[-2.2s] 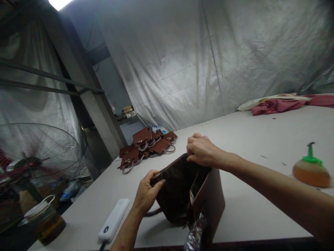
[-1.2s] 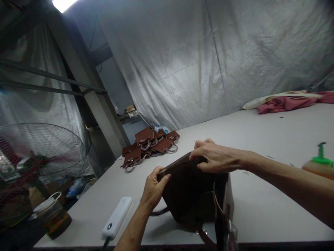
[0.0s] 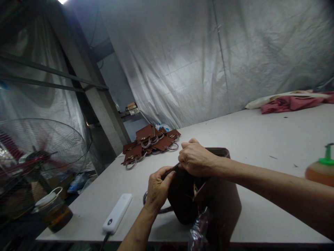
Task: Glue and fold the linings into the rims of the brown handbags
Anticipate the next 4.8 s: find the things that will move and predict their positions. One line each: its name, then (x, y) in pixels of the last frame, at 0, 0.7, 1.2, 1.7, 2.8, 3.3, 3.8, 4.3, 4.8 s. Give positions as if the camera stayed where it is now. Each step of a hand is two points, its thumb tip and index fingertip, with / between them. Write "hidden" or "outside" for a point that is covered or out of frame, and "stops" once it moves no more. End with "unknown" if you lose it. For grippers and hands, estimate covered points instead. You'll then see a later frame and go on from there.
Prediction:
brown handbag with olive lining: (204, 195) (198, 199) (198, 197) (199, 201) (200, 202) (200, 203) (195, 202) (188, 190) (193, 193)
left hand: (174, 173)/(176, 171) (169, 173)/(169, 176) (172, 176)/(172, 178) (178, 174)/(180, 168) (183, 165)/(185, 165) (185, 166)/(188, 165) (189, 167)/(188, 164) (169, 156)/(166, 162) (167, 164)/(169, 153)
right hand: (182, 163)/(186, 168) (197, 161)/(203, 164) (196, 157)/(199, 158) (193, 156)/(198, 159) (202, 158)/(199, 162) (201, 156)/(200, 157) (198, 156)/(200, 156) (201, 140)/(202, 140) (201, 162)/(197, 159)

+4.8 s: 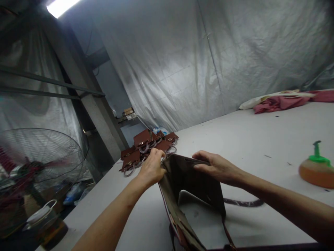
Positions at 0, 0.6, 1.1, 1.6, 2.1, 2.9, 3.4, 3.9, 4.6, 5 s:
brown handbag with olive lining: (190, 199) (191, 201) (191, 202) (198, 204) (206, 204) (209, 206) (210, 207) (211, 208) (210, 204) (208, 206)
left hand: (163, 170)/(165, 159) (168, 162)/(165, 166) (166, 164)/(164, 168) (171, 163)/(170, 166) (170, 173)/(171, 168) (174, 170)/(174, 165) (176, 171)/(175, 165) (177, 172)/(180, 167) (174, 168)/(172, 168) (173, 168)/(172, 168)
right hand: (197, 166)/(193, 163) (199, 164)/(198, 163) (196, 161)/(197, 163) (179, 163)/(177, 165) (192, 160)/(189, 162) (193, 158)/(188, 160) (182, 162)/(181, 164) (182, 163)/(184, 165) (188, 161)/(181, 158) (183, 166)/(181, 166)

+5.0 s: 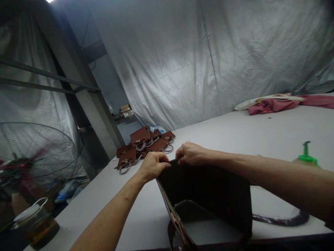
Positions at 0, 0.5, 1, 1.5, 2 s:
brown handbag with olive lining: (204, 202) (200, 199) (198, 203) (198, 203) (202, 195)
left hand: (170, 165)/(169, 165) (170, 162)/(170, 163) (170, 164)/(167, 165) (173, 159)/(172, 157) (183, 181)/(174, 189)
right hand: (180, 163)/(177, 163) (175, 159)/(177, 162) (180, 159)/(179, 160) (182, 158)/(181, 157) (199, 155)/(203, 164)

